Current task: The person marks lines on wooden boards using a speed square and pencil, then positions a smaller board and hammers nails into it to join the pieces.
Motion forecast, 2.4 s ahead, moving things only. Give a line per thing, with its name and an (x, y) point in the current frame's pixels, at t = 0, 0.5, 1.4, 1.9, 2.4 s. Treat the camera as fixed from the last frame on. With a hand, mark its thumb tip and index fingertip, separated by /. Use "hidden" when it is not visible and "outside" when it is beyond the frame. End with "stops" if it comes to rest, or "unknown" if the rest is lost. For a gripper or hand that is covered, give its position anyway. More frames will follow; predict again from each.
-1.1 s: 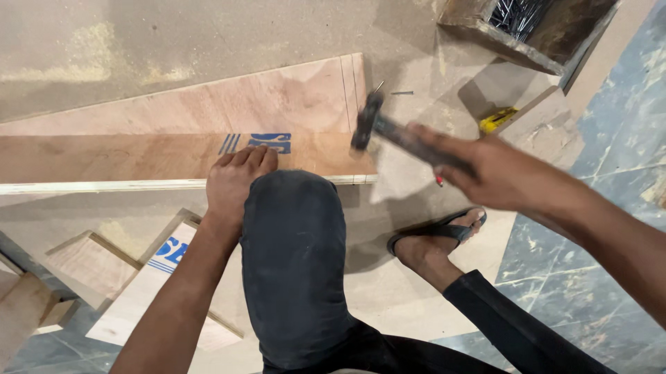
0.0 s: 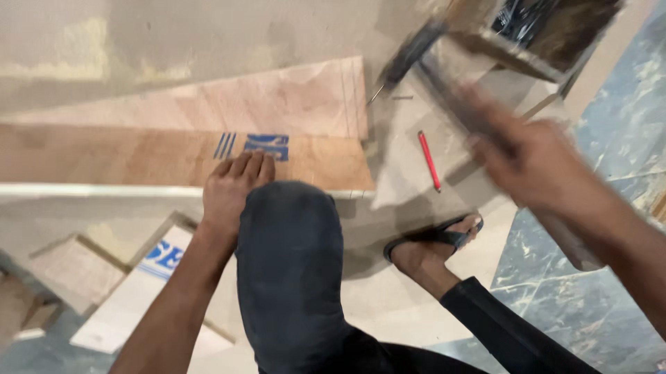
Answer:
hammer with wooden handle: (468, 112) (407, 179) (417, 161) (437, 147) (404, 192)
left hand: (270, 175)/(265, 157) (268, 181)/(265, 163) (266, 173)/(265, 151) (265, 167)/(265, 144) (265, 158)/(264, 141)
right hand: (460, 164)/(448, 115) (432, 189)/(409, 135) (422, 193)/(419, 138) (435, 181)/(437, 126) (391, 201)/(403, 185)

